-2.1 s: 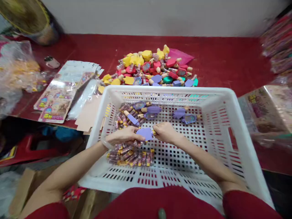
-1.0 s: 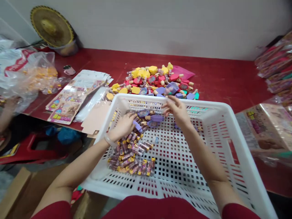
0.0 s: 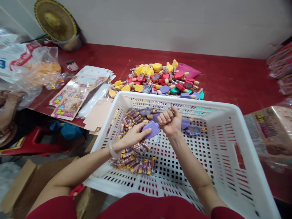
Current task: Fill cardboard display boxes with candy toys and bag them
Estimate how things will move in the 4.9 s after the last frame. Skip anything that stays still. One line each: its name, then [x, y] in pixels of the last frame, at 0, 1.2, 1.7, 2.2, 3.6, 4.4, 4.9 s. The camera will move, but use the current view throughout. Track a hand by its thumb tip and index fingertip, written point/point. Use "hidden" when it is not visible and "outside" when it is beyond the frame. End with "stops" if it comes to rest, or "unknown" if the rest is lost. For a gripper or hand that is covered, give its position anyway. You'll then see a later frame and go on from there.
purple bottle-shaped candy toy: [151, 129] [148, 124] [150, 125] [181, 96] hidden hidden hidden
purple bottle-shaped candy toy: [156, 117] [156, 117] [156, 117] [156, 117] [144, 123] [152, 135] [157, 141]
clear candy tube with yellow cap: hidden hidden hidden hidden [156, 124] [161, 133] [165, 141]
left hand: [153, 129]/[152, 130] [151, 129]/[148, 119] [155, 135]/[154, 125] [137, 112]/[132, 98] [147, 128]/[146, 123] [156, 142]/[151, 135] [160, 149]/[156, 141]
right hand: [173, 102]/[173, 118] [165, 102]/[169, 117] unknown

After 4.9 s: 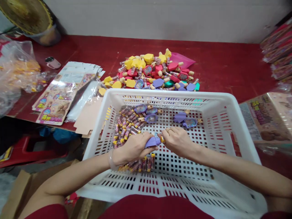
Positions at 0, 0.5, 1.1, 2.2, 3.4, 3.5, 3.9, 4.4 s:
purple bottle-shaped candy toy: [153, 142] [153, 150] [154, 154] [181, 80] stops
purple bottle-shaped candy toy: [151, 119] [151, 119] [151, 119] [151, 119] [146, 127] [150, 135] [152, 152] [150, 144]
clear candy tube with yellow cap: [162, 139] [161, 147] [161, 155] hidden hidden hidden hidden hidden
clear candy tube with yellow cap: hidden hidden hidden hidden [158, 126] [161, 135] [161, 139] [161, 145]
left hand: [157, 149]/[152, 140] [161, 153]/[153, 153] [155, 161]/[154, 157] [142, 120]/[135, 100] [150, 135]/[144, 130] [154, 142]/[148, 137] [160, 156]/[156, 157] [152, 152]/[152, 147]
right hand: [165, 134]/[166, 139] [163, 142]/[164, 146] [160, 159]/[165, 160] [158, 111]/[158, 104] [159, 130]/[156, 126] [161, 137]/[160, 135] [165, 148]/[163, 149] [162, 146]/[163, 144]

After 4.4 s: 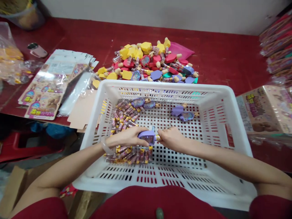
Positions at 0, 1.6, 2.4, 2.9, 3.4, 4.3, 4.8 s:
purple bottle-shaped candy toy: [138, 103] [128, 102] [148, 140] [151, 141] [151, 144] [148, 138] [149, 137]
clear candy tube with yellow cap: hidden [140, 109] [160, 138] [161, 141] [160, 145] [160, 139] [160, 140]
left hand: [150, 145]/[149, 141] [134, 107]/[129, 104] [154, 143]/[151, 145] [147, 143]/[152, 136] [144, 145]/[150, 142] [148, 143]/[149, 137] [144, 138]/[149, 134]
right hand: [159, 139]/[160, 138] [144, 111]/[143, 109] [162, 135]/[162, 138] [157, 149]/[164, 149] [154, 155]/[161, 153] [154, 136]/[157, 142] [156, 134]/[159, 145]

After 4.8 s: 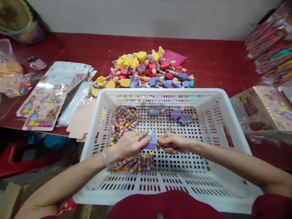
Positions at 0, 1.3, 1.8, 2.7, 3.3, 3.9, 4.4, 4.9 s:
purple bottle-shaped candy toy: [154, 111] [153, 114] [128, 107] [148, 141] [149, 158] [148, 145] [159, 85] hidden
purple bottle-shaped candy toy: [185, 119] [185, 119] [185, 119] [185, 119] [185, 119] [185, 119] [185, 119] [174, 124]
clear candy tube with yellow cap: hidden hidden [139, 140] [164, 141] [164, 159] [162, 145] [174, 92] hidden
left hand: [144, 144]/[150, 139] [142, 125]/[141, 121] [131, 114]/[129, 111] [153, 149]/[152, 139] [156, 159]/[155, 159] [153, 152]/[149, 145] [139, 122]/[128, 101] [144, 129]/[143, 120]
right hand: [156, 139]/[160, 150] [159, 117]/[163, 119] [140, 141]/[141, 139] [160, 148]/[159, 142] [162, 164]/[159, 155] [159, 153]/[161, 150] [168, 95]/[166, 100] [178, 128]/[179, 123]

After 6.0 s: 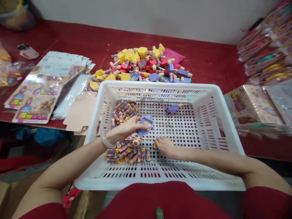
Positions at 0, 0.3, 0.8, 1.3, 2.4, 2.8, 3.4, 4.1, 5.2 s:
purple bottle-shaped candy toy: [145, 125] [149, 135] [152, 149] [152, 139] [152, 140] [155, 139] [153, 137] [152, 137] [152, 119]
clear candy tube with yellow cap: [160, 141] [164, 137] [163, 151] [163, 140] [164, 141] [165, 141] [170, 138] [168, 138] hidden
left hand: [151, 127]/[151, 124] [154, 142]/[149, 138] [159, 154]/[153, 152] [157, 144]/[152, 140] [156, 145]/[152, 142] [155, 143]/[155, 138] [157, 143]/[155, 136] [156, 142]/[154, 135] [246, 160]/[232, 158]

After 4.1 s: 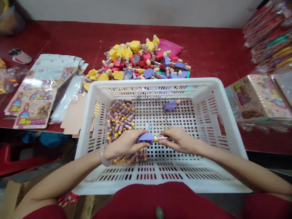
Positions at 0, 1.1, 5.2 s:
purple bottle-shaped candy toy: [145, 139] [140, 119] [134, 109]
left hand: [150, 145]/[148, 136] [244, 164]/[229, 160] [121, 81]/[127, 91]
right hand: [160, 142]/[160, 139] [147, 105]/[151, 113] [144, 125]/[144, 130]

